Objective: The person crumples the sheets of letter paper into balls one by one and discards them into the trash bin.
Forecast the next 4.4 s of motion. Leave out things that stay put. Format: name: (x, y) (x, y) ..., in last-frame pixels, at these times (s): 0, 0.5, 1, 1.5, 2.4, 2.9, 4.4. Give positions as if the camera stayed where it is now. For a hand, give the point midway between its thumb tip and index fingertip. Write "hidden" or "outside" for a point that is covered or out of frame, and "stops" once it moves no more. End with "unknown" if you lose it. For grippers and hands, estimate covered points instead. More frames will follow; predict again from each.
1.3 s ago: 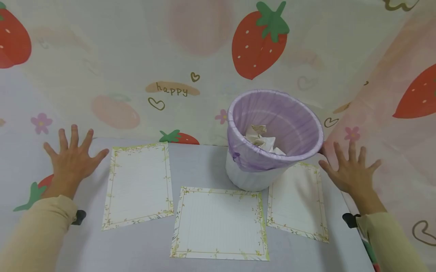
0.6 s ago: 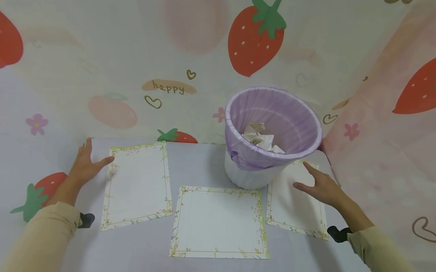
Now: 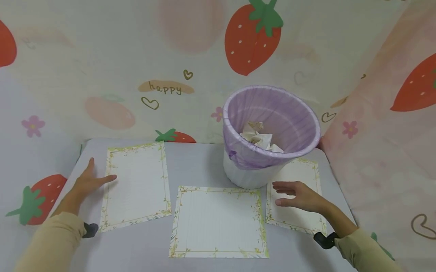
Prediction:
floral-bordered white letter paper: (136, 185) (136, 185) (136, 185) (136, 185) (136, 185) (141, 185) (169, 189)
left hand: (109, 165) (114, 166) (117, 166) (113, 164) (114, 162) (120, 162) (145, 163)
right hand: (268, 189) (244, 194) (226, 191) (220, 191) (209, 188) (205, 183) (204, 172)

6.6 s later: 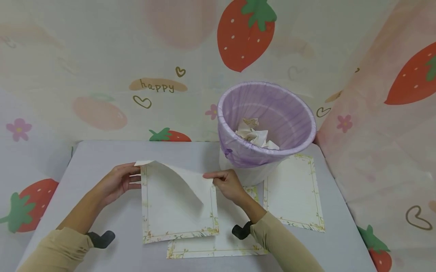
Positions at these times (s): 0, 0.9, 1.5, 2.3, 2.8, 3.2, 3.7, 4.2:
floral-bordered white letter paper: (178, 193) (189, 203) (187, 203) (185, 196) (189, 186) (190, 177) stops
left hand: (147, 165) (171, 191) (171, 188) (167, 180) (170, 174) (175, 170) (177, 167) (179, 168)
right hand: (208, 175) (205, 173) (206, 174) (202, 171) (204, 165) (200, 167) (197, 171) (193, 175)

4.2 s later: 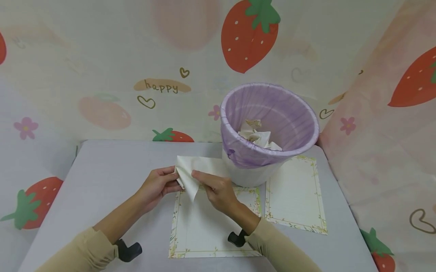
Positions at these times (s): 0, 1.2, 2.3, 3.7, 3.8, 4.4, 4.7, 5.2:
floral-bordered white letter paper: (193, 174) (192, 181) (186, 187) (193, 184) (193, 184) (198, 175) (197, 176) (196, 181)
left hand: (181, 168) (184, 173) (182, 177) (188, 168) (189, 169) (194, 173) (194, 168) (197, 176)
right hand: (196, 175) (184, 189) (199, 175) (202, 168) (202, 167) (204, 163) (203, 163) (200, 168)

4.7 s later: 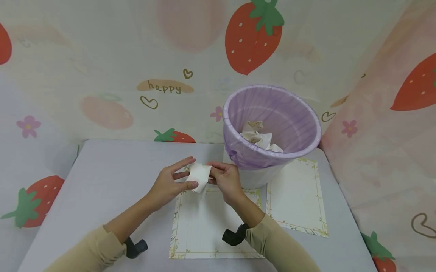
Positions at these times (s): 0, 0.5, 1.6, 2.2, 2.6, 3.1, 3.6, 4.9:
left hand: (196, 169) (199, 177) (192, 174) (190, 170) (191, 174) (192, 176) (192, 172) (189, 179)
right hand: (205, 164) (202, 168) (195, 175) (192, 173) (191, 176) (193, 176) (195, 173) (196, 174)

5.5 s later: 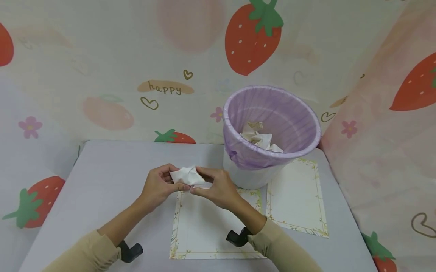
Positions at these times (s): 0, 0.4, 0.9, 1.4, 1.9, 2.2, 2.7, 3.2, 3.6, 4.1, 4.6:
floral-bordered white letter paper: (189, 178) (193, 182) (196, 182) (199, 187) (199, 196) (198, 204) (197, 194) (195, 184) stops
left hand: (186, 178) (190, 185) (192, 182) (193, 185) (200, 191) (200, 200) (197, 190) (195, 181) (197, 182) (195, 181) (194, 175)
right hand: (192, 175) (191, 183) (196, 183) (199, 191) (201, 199) (198, 204) (199, 192) (198, 185) (195, 184) (194, 183) (196, 180)

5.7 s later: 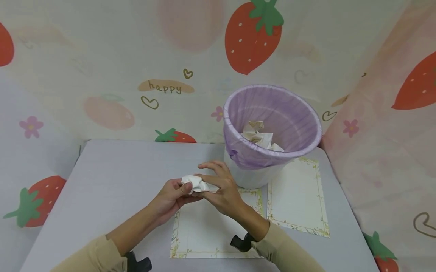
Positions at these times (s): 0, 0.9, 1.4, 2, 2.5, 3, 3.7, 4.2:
floral-bordered white letter paper: (198, 184) (197, 184) (196, 183) (197, 182) (193, 168) (189, 142) (194, 118) (214, 106)
left hand: (197, 178) (200, 184) (201, 185) (200, 183) (196, 167) (192, 145) (197, 123) (216, 115)
right hand: (194, 182) (192, 184) (194, 183) (194, 181) (223, 164) (283, 149) (291, 157) (291, 157)

